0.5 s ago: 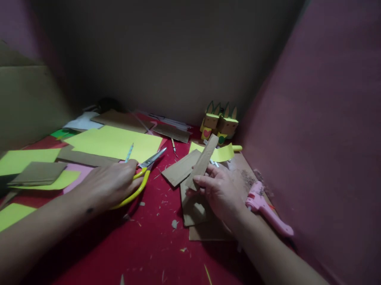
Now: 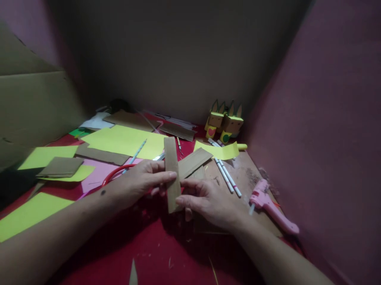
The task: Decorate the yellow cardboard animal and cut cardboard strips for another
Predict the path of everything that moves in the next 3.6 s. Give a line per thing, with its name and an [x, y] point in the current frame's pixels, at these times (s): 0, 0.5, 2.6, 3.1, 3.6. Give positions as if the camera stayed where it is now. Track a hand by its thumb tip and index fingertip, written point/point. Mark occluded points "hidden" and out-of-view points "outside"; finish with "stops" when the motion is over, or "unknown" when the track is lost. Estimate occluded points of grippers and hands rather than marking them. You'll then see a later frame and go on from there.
narrow cardboard strip: [173, 174] hidden [109, 150] stops
creased cardboard rectangle: [193, 162] [193, 162] [209, 179] [215, 174] [216, 175]
plain cardboard rectangle: [199, 177] [191, 194] hidden hidden hidden
left hand: [176, 170]/[172, 178] [165, 153]/[160, 144] unknown
right hand: [177, 193]/[171, 194] [182, 196]/[195, 167] [207, 165]/[200, 157] [211, 160]/[209, 156] [211, 164]/[209, 158]

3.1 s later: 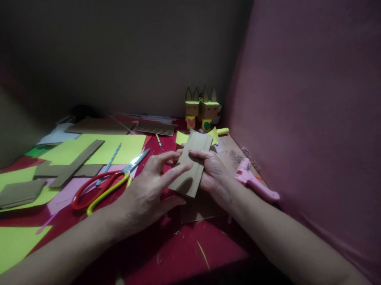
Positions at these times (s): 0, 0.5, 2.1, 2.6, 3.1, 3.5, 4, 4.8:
scissors with yellow and red handles: [124, 172] [124, 172] [124, 172] [124, 172] [124, 172] [124, 172] [124, 172] [110, 165]
creased cardboard rectangle: [191, 164] [192, 165] [158, 205] [161, 198] [169, 189] [157, 181] [153, 179] [185, 154]
plain cardboard rectangle: hidden hidden hidden hidden hidden [183, 173] [179, 187] [179, 187]
left hand: [181, 189]/[190, 165] [183, 191]/[190, 175] [138, 140]/[154, 184] [155, 151]/[162, 172] unknown
right hand: [188, 151]/[185, 147] [187, 155]/[184, 149] [163, 205]/[140, 194] [161, 198]/[144, 200] [159, 174]/[160, 170] [173, 157]/[176, 154] [174, 158]/[180, 150] [181, 157]/[187, 139]

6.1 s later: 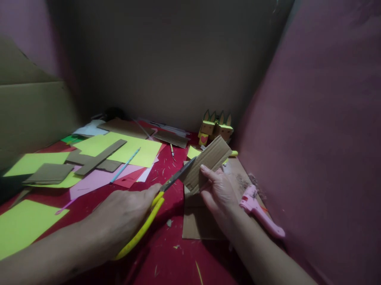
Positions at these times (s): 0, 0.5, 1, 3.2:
scissors with yellow and red handles: [167, 183] [174, 177] [178, 175] [173, 174]
creased cardboard rectangle: [207, 165] [202, 165] [203, 165] [196, 171]
right hand: [201, 166]/[207, 155] [192, 171]/[196, 158] [188, 174]/[192, 158] [183, 178]/[188, 164]

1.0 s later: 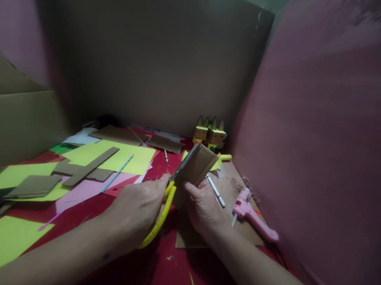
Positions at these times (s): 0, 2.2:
creased cardboard rectangle: [195, 172] [188, 178]
right hand: [180, 181]/[185, 165] [175, 186]/[180, 171]

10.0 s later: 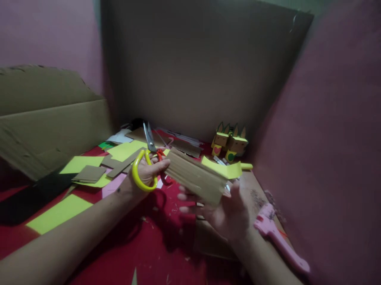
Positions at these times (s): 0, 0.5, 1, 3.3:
scissors with yellow and red handles: [151, 154] [181, 181] [175, 199] [164, 184]
creased cardboard rectangle: [196, 177] [220, 179] [229, 172] [218, 174]
left hand: [174, 162]/[169, 157] [190, 193]/[194, 183] [171, 201]/[184, 187] [158, 191]/[165, 180]
right hand: [228, 186]/[196, 180] [198, 188]/[202, 175] [217, 178]/[218, 163] [205, 186]/[206, 170]

